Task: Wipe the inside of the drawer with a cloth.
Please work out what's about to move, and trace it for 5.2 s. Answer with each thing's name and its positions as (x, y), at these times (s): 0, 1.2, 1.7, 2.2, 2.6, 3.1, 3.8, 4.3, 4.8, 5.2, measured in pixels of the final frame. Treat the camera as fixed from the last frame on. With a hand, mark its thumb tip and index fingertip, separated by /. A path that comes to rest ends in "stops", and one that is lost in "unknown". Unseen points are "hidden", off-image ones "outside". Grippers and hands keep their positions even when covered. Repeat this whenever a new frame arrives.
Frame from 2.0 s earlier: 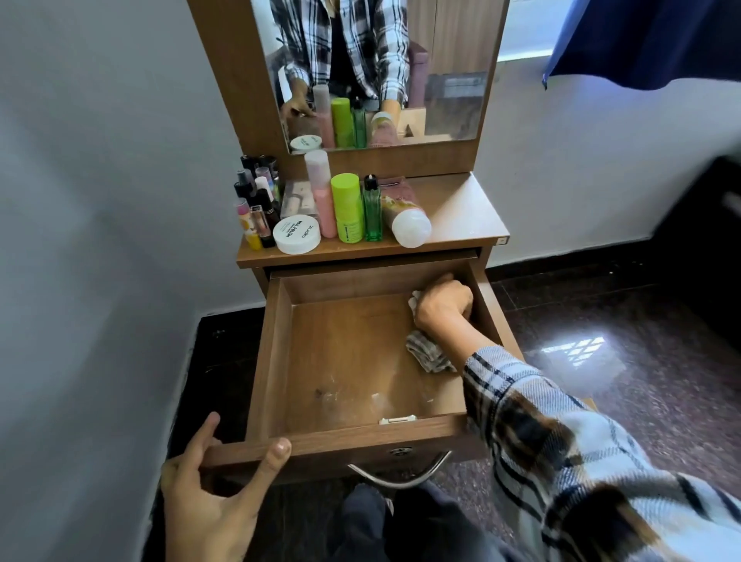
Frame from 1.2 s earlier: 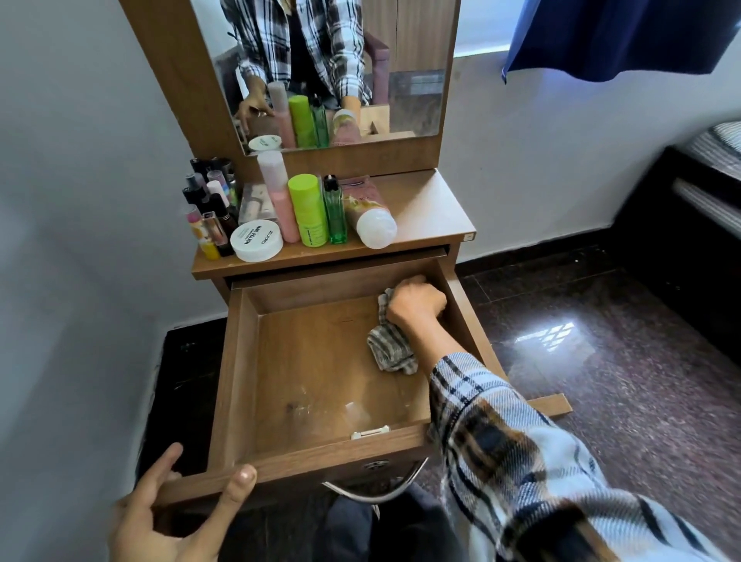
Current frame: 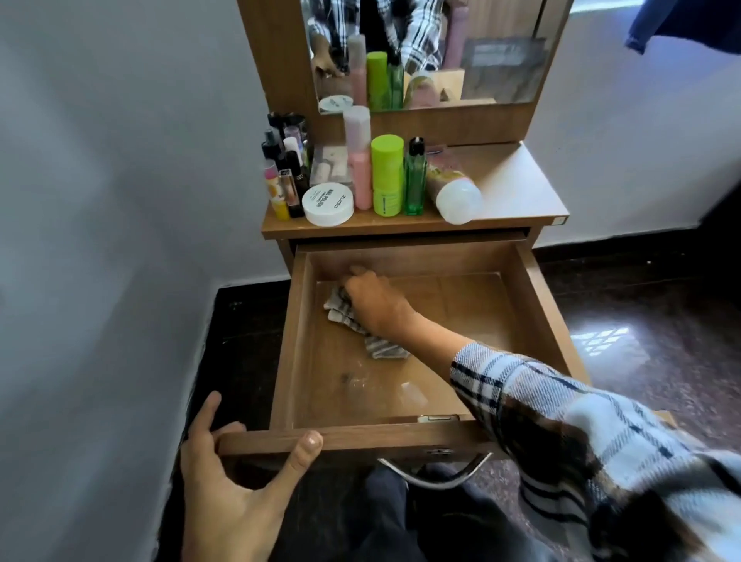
checked cloth: (359, 324) (379, 395) (351, 351) (357, 410) (357, 331) (362, 408) (478, 387) (347, 406) (471, 389) (438, 347)
left hand: (327, 443)/(224, 381) (321, 445)/(234, 384) (319, 442)/(238, 384) (320, 444)/(235, 384) (317, 441)/(233, 382) (315, 446)/(235, 388) (316, 433)/(230, 390) (325, 440)/(234, 392) stops
right hand: (360, 296)/(345, 290) (358, 394)/(334, 394) (325, 306)/(320, 297) (335, 404)/(331, 410) (324, 302)/(328, 296) (314, 405)/(320, 399) (486, 404)/(476, 392) (313, 400)/(315, 391) (483, 401)/(469, 396) (442, 350)/(431, 347)

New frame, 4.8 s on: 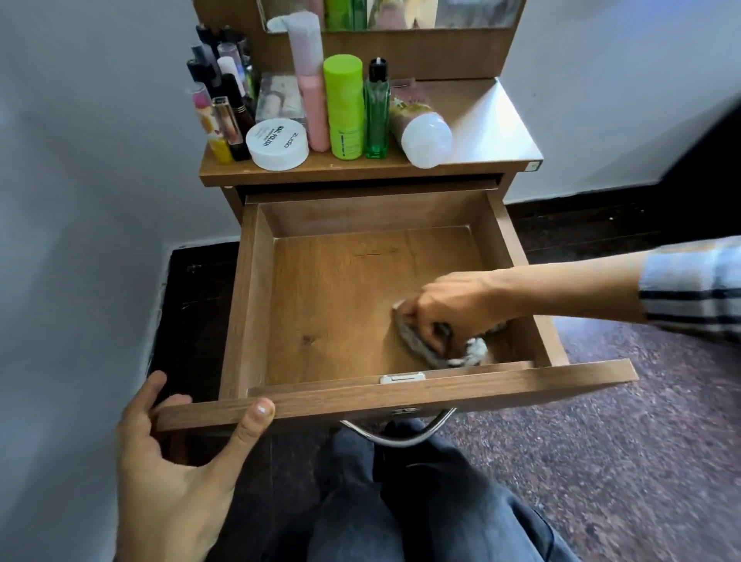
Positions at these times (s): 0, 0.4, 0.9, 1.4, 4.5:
checked cloth: (438, 345) (404, 303) (374, 259) (299, 255) (431, 358)
left hand: (275, 415)/(170, 362) (275, 408)/(174, 357) (276, 412)/(177, 354) (281, 409)/(181, 360) (263, 395)/(183, 360)
right hand: (449, 357)/(435, 352) (409, 307)/(397, 304) (368, 277)/(361, 243) (283, 269)/(288, 244) (422, 347)/(455, 371)

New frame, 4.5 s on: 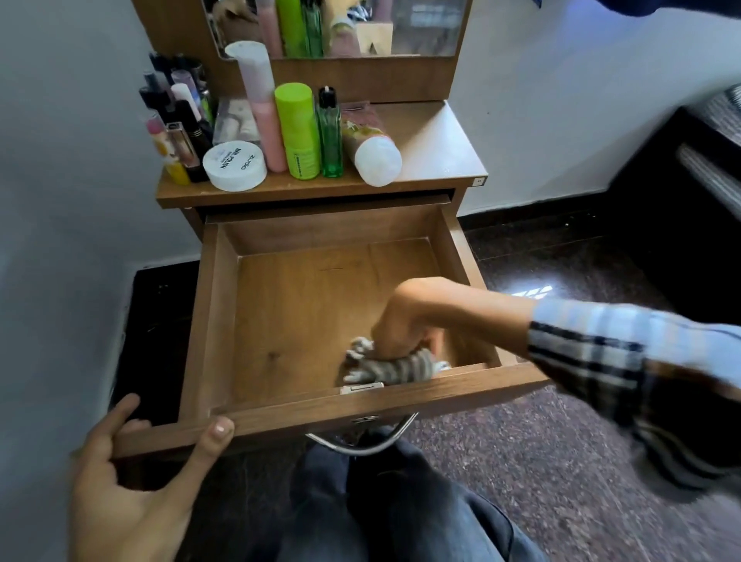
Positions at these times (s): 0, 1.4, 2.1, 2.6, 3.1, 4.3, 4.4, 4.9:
checked cloth: (391, 366) (428, 344) (326, 366) (240, 385) (237, 259) (310, 308) (368, 295) (345, 309)
left hand: (224, 414)/(139, 384) (224, 440)/(154, 387) (227, 425)/(147, 389) (223, 425)/(139, 384) (230, 423)/(150, 378) (225, 420)/(146, 384) stops
right hand: (383, 356)/(414, 377) (418, 319)/(424, 297) unknown

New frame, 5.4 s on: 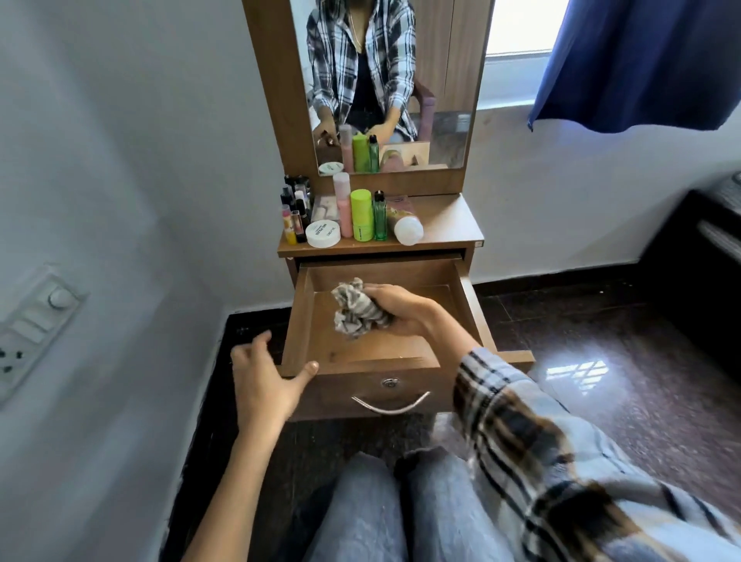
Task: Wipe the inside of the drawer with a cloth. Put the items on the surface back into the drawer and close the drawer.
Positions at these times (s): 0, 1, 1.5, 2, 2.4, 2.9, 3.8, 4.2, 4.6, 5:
checked cloth: (358, 308) (432, 351) (406, 340) (424, 324) (416, 317) (442, 297) (460, 196) (451, 211) (447, 202) (450, 211)
left hand: (317, 358)/(268, 331) (412, 297)/(389, 284) (393, 302)/(375, 296) (371, 261)/(373, 256) (398, 263)/(368, 263) (413, 288)/(410, 269) (432, 207)/(429, 183) (430, 210)/(427, 192) (435, 226)/(434, 201) (438, 203)/(435, 169)
right hand: (353, 294)/(342, 301) (410, 283)/(400, 294) (413, 248)/(403, 258) (453, 227)/(435, 233) (445, 237)/(443, 238) (473, 278)/(457, 258) (484, 180)/(471, 186) (458, 198)/(457, 182) (446, 222)/(443, 196) (452, 205)/(446, 174)

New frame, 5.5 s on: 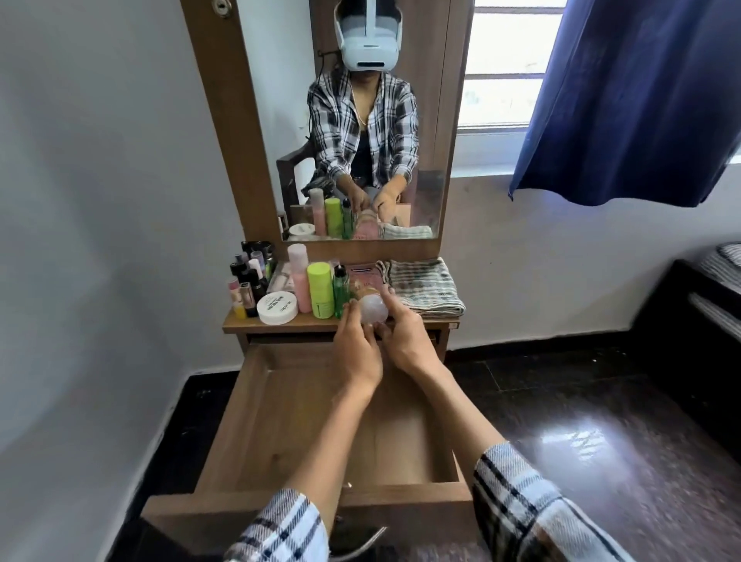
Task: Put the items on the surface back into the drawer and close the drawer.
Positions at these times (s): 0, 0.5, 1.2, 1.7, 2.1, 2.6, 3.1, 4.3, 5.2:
pink lotion tube: (367, 290) (369, 285) (401, 380) (416, 398) (410, 413) (410, 421) (408, 420) (417, 423) (417, 423)
lime green bottle: (321, 290) (321, 290) (321, 290) (321, 290) (321, 290) (321, 290) (321, 290) (326, 291) (343, 379)
dark green bottle with black cap: (340, 291) (340, 291) (340, 291) (340, 291) (340, 291) (340, 291) (340, 291) (347, 295) (370, 378)
left hand: (363, 323)/(352, 298) (367, 321)/(362, 302) (393, 431)/(393, 400) (414, 437)/(414, 420) (396, 443)/(405, 424) (398, 449)/(418, 435) (400, 446)/(402, 435) (331, 310)/(317, 298) (352, 377)/(339, 382)
right hand: (383, 325)/(382, 284) (391, 320)/(385, 292) (436, 432)/(416, 399) (416, 449)/(418, 428) (411, 462)/(410, 443) (426, 472)/(413, 459) (430, 463)/(413, 448) (331, 308)/(342, 277) (366, 387)/(383, 380)

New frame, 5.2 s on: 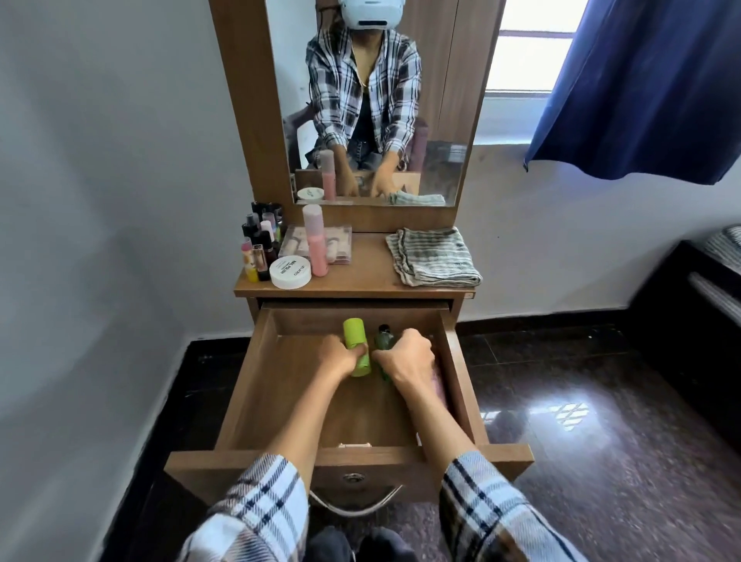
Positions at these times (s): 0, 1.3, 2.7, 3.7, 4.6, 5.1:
pink bottle with white cap: (316, 240) (316, 240) (316, 238) (408, 332) (392, 406) (391, 408)
round white jar: (291, 272) (291, 272) (291, 272) (349, 367) (356, 395) (360, 404)
left hand: (365, 344)/(351, 349) (375, 337)/(348, 343) (314, 278)/(283, 263) (372, 381)/(339, 355) (363, 418)/(345, 372) (364, 424)/(350, 380)
right hand: (380, 353)/(397, 348) (388, 356)/(391, 336) (310, 258)/(318, 238) (399, 339)/(396, 334) (392, 402)/(405, 418) (394, 405)/(391, 407)

